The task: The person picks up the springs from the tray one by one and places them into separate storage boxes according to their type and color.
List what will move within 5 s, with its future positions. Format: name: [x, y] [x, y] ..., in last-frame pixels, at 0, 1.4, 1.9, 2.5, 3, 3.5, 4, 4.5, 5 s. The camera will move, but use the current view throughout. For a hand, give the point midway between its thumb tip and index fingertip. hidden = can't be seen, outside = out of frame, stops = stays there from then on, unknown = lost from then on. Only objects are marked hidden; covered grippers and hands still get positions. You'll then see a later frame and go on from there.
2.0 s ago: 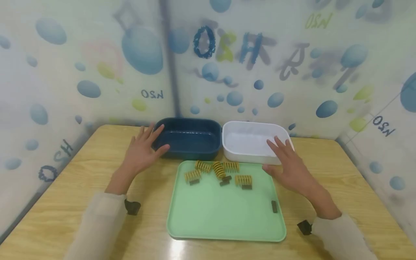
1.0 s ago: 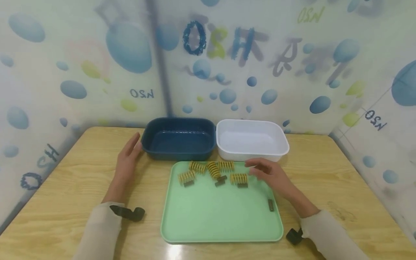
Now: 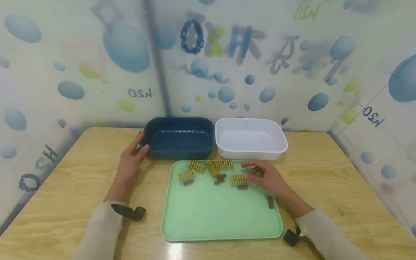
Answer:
large yellow spring: [239, 180] [239, 179] [238, 174] [235, 161] [224, 151] [215, 142] [204, 136] [193, 128] [184, 127]
right hand: [240, 171] [237, 179] [237, 175] [233, 163] [221, 153] [213, 145] [202, 138] [191, 129] [181, 128]

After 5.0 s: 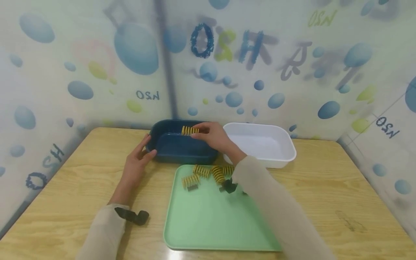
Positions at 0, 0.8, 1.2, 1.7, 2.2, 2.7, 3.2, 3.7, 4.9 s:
large yellow spring: [190, 131] [180, 136] [180, 137] [179, 140] [180, 141] [174, 141] stops
right hand: [188, 132] [179, 137] [178, 138] [177, 140] [177, 141] [173, 140] [176, 138] [187, 134] [246, 174]

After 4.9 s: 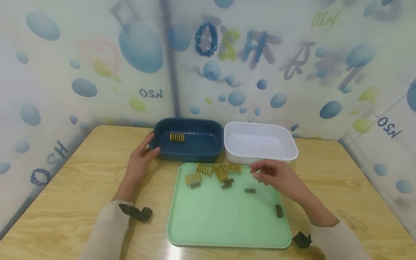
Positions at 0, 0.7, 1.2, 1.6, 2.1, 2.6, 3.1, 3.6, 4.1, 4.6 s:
small brown spring: [279, 211] [279, 211] [275, 211] [270, 210] [268, 206] [268, 206] [268, 204] [270, 195] [270, 172] [263, 151]
right hand: [249, 172] [273, 202] [271, 207] [268, 209] [266, 204] [266, 205] [267, 205] [269, 195] [269, 173] [261, 153]

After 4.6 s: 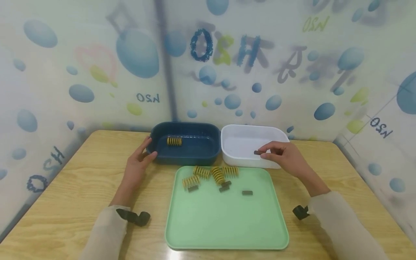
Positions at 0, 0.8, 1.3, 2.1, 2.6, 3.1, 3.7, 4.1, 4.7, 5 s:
small brown spring: [259, 152] [245, 135] [239, 136] [239, 139] [238, 143] [238, 142] stops
right hand: [257, 154] [242, 137] [236, 136] [236, 141] [236, 143] [236, 144] [238, 140] [240, 135] [251, 148] [250, 162]

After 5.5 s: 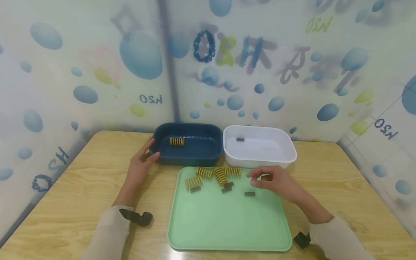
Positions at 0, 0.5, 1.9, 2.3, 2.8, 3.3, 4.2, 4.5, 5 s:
small brown spring: [250, 194] [250, 194] [250, 198] [250, 198] [251, 197] [252, 191] [261, 159] [261, 152] [258, 147]
right hand: [247, 180] [249, 188] [247, 199] [247, 199] [247, 198] [249, 192] [259, 161] [258, 155] [254, 149]

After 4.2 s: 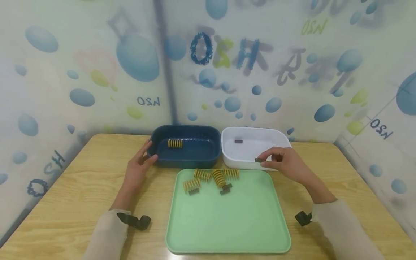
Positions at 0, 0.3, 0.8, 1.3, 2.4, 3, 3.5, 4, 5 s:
small brown spring: [259, 160] [259, 153] [256, 148] [251, 146] [251, 151] [251, 151] [250, 146] stops
right hand: [258, 162] [256, 156] [252, 150] [249, 149] [248, 153] [249, 152] [250, 149] [251, 143] [234, 177]

